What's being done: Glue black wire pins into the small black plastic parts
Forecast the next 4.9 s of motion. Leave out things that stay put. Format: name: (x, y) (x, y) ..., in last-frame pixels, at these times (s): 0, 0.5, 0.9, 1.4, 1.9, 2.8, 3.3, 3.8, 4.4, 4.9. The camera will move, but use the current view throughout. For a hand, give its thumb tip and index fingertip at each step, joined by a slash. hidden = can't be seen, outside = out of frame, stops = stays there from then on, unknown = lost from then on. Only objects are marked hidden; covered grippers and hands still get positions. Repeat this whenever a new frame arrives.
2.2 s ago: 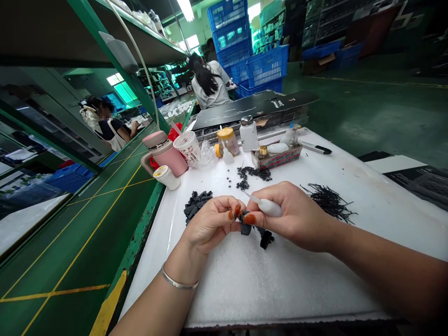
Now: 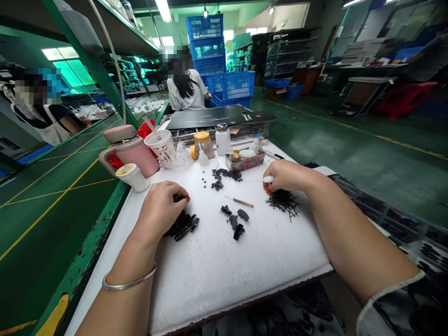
white glue squeeze bottle: (268, 179) (267, 177) (265, 172) (269, 172) (249, 181) (236, 198) (233, 199) (233, 189) (244, 180) (248, 172)
small black plastic part: (178, 198) (181, 194) (199, 195) (200, 196) (206, 200) (212, 202) (215, 196) (215, 195) (205, 190) (205, 191)
black wire pin: hidden hidden hidden hidden (221, 191) (214, 201) hidden hidden hidden hidden
left hand: (186, 199)/(187, 197) (187, 187)/(184, 184) (201, 192)/(201, 186) (202, 193)/(198, 189) (206, 194)/(212, 190) (215, 201)/(218, 193) (218, 202)/(220, 190) (220, 203)/(215, 185) (209, 195)/(206, 191) (208, 196)/(206, 183)
right hand: (271, 192)/(268, 191) (268, 187)/(268, 182) (265, 181)/(262, 181) (272, 181)/(269, 183) (230, 188)/(228, 189) (220, 200)/(217, 203) (224, 200)/(217, 205) (219, 200)/(219, 199) (234, 169)/(229, 159) (232, 179)/(240, 173)

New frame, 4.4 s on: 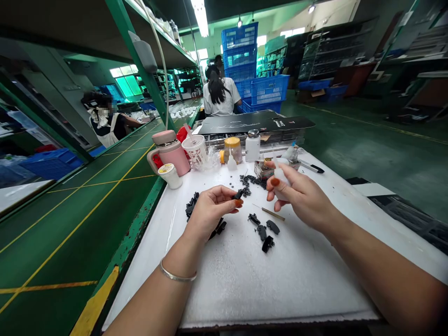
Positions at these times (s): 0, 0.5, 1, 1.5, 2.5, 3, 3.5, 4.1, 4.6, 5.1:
white glue squeeze bottle: (280, 190) (288, 182) (281, 185) (282, 184) (281, 183) (285, 175) (267, 196) (264, 207) (257, 209) (267, 196)
small black plastic part: (238, 195) (236, 196) (240, 199) (240, 198) (240, 198) (241, 198) (248, 201) (251, 201) (251, 201) (247, 197)
left hand: (242, 201)/(238, 196) (240, 201)/(238, 188) (240, 205)/(237, 181) (240, 204)/(237, 182) (241, 204)/(237, 181) (243, 204)/(236, 179) (250, 207)/(238, 177) (250, 203)/(252, 209) (249, 201)/(250, 207) (250, 205)/(249, 205)
right hand: (271, 178)/(264, 167) (269, 188)/(277, 183) (265, 188)/(270, 185) (266, 189)/(271, 186) (267, 188)/(270, 185) (276, 177)/(277, 174) (251, 204)/(249, 203) (262, 205)/(254, 202) (262, 204)/(253, 203) (251, 197)/(254, 202)

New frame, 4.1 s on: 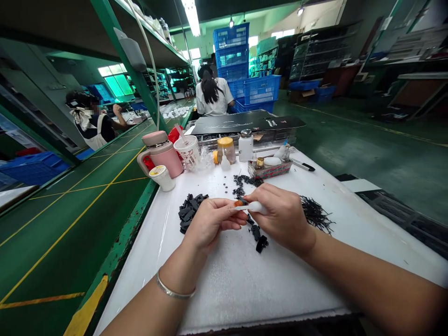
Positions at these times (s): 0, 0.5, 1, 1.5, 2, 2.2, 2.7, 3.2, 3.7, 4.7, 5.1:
white glue squeeze bottle: (257, 207) (250, 210) (259, 196) (261, 197) (276, 182) (276, 180) (276, 180) (274, 189) (273, 195) (269, 197) (270, 192)
small black plastic part: (244, 203) (244, 202) (239, 198) (245, 207) (255, 191) (256, 189) (257, 188) (253, 198) (252, 205) stops
left hand: (243, 204)/(245, 210) (242, 202)/(243, 208) (243, 206)/(242, 206) (246, 213)/(247, 212) (192, 176)/(192, 174) (218, 170)/(218, 169) (226, 178)/(228, 179) (233, 180)/(232, 180) (243, 195)/(243, 193) (244, 198)/(244, 197) (244, 198)/(244, 197)
right hand: (255, 205)/(247, 203) (254, 205)/(246, 204) (244, 198)/(247, 202) (245, 207)/(254, 213) (257, 185)/(266, 196) (258, 182)/(266, 194) (259, 180)/(266, 191) (255, 191)/(262, 202) (253, 198)/(266, 211) (251, 202)/(261, 215) (251, 199)/(260, 211)

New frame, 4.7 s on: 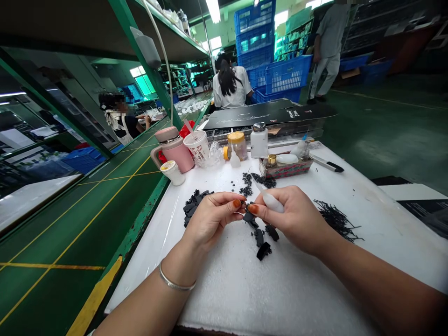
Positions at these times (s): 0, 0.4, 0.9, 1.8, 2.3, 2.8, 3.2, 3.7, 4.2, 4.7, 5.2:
white glue squeeze bottle: (272, 203) (274, 197) (271, 195) (271, 218) (269, 219) (266, 220) (264, 221) (266, 212) (267, 219) (281, 186) (285, 173)
small black plastic part: (249, 215) (251, 213) (254, 210) (248, 209) (249, 210) (248, 210) (249, 211) (247, 215) (260, 238) (259, 232) (259, 232)
left hand: (243, 201)/(245, 199) (243, 201)/(245, 199) (243, 200)/(245, 199) (242, 204)/(242, 200) (243, 204)/(243, 200) (244, 206)/(243, 201) (242, 207)/(244, 202) (243, 208)/(243, 204) (198, 175)/(201, 175) (213, 197)/(213, 197) unknown
right hand: (250, 206)/(261, 221) (250, 203)/(261, 216) (254, 206)/(270, 213) (256, 213)/(258, 220) (259, 214)/(260, 221) (260, 216)/(259, 221) (268, 219)/(259, 221) (252, 214)/(259, 225) (257, 234)/(273, 235) (266, 193)/(280, 197) (269, 182)/(280, 181)

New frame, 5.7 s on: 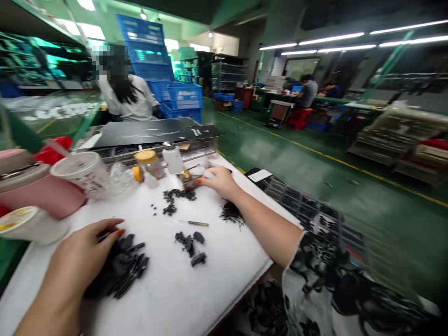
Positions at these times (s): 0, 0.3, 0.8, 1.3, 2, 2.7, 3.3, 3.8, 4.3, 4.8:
white glue squeeze bottle: (208, 175) (213, 175) (224, 189) (226, 184) (182, 199) (162, 219) (157, 235) (160, 230) (167, 211) (177, 190)
small black plastic part: hidden (101, 238) (102, 241) (93, 239) (137, 232) (131, 225) (141, 225) (138, 223) (143, 220) (143, 222)
black wire pin: hidden hidden hidden hidden (157, 215) (138, 226) hidden hidden hidden hidden
right hand: (195, 181)/(204, 184) (205, 183)/(210, 185) (226, 199)/(223, 196) (228, 193)/(226, 194) (161, 212)/(165, 213) (151, 224)/(145, 223) (152, 231)/(149, 232) (152, 228)/(148, 230) (145, 224)/(154, 227) (163, 192)/(170, 196)

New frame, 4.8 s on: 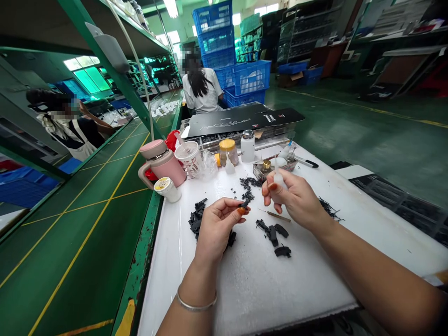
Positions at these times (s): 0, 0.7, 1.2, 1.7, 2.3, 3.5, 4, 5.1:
white glue squeeze bottle: (279, 182) (289, 179) (282, 184) (284, 184) (284, 185) (277, 185) (262, 199) (270, 204)
small black plastic part: (244, 204) (246, 205) (245, 206) (246, 206) (246, 207) (243, 208) (254, 217) (251, 212)
left hand: (245, 208)/(244, 205) (246, 209)/(246, 207) (246, 210)/(246, 208) (246, 210)/(246, 208) (246, 210)/(246, 208) (243, 209)/(241, 207) (251, 214)/(248, 205) (255, 218)/(250, 214)
right hand: (267, 182)/(267, 186) (275, 185)/(279, 180) (271, 188)/(272, 188) (272, 188)/(273, 187) (273, 189)/(274, 189) (263, 193)/(264, 185) (251, 209)/(251, 204) (251, 215)/(257, 217)

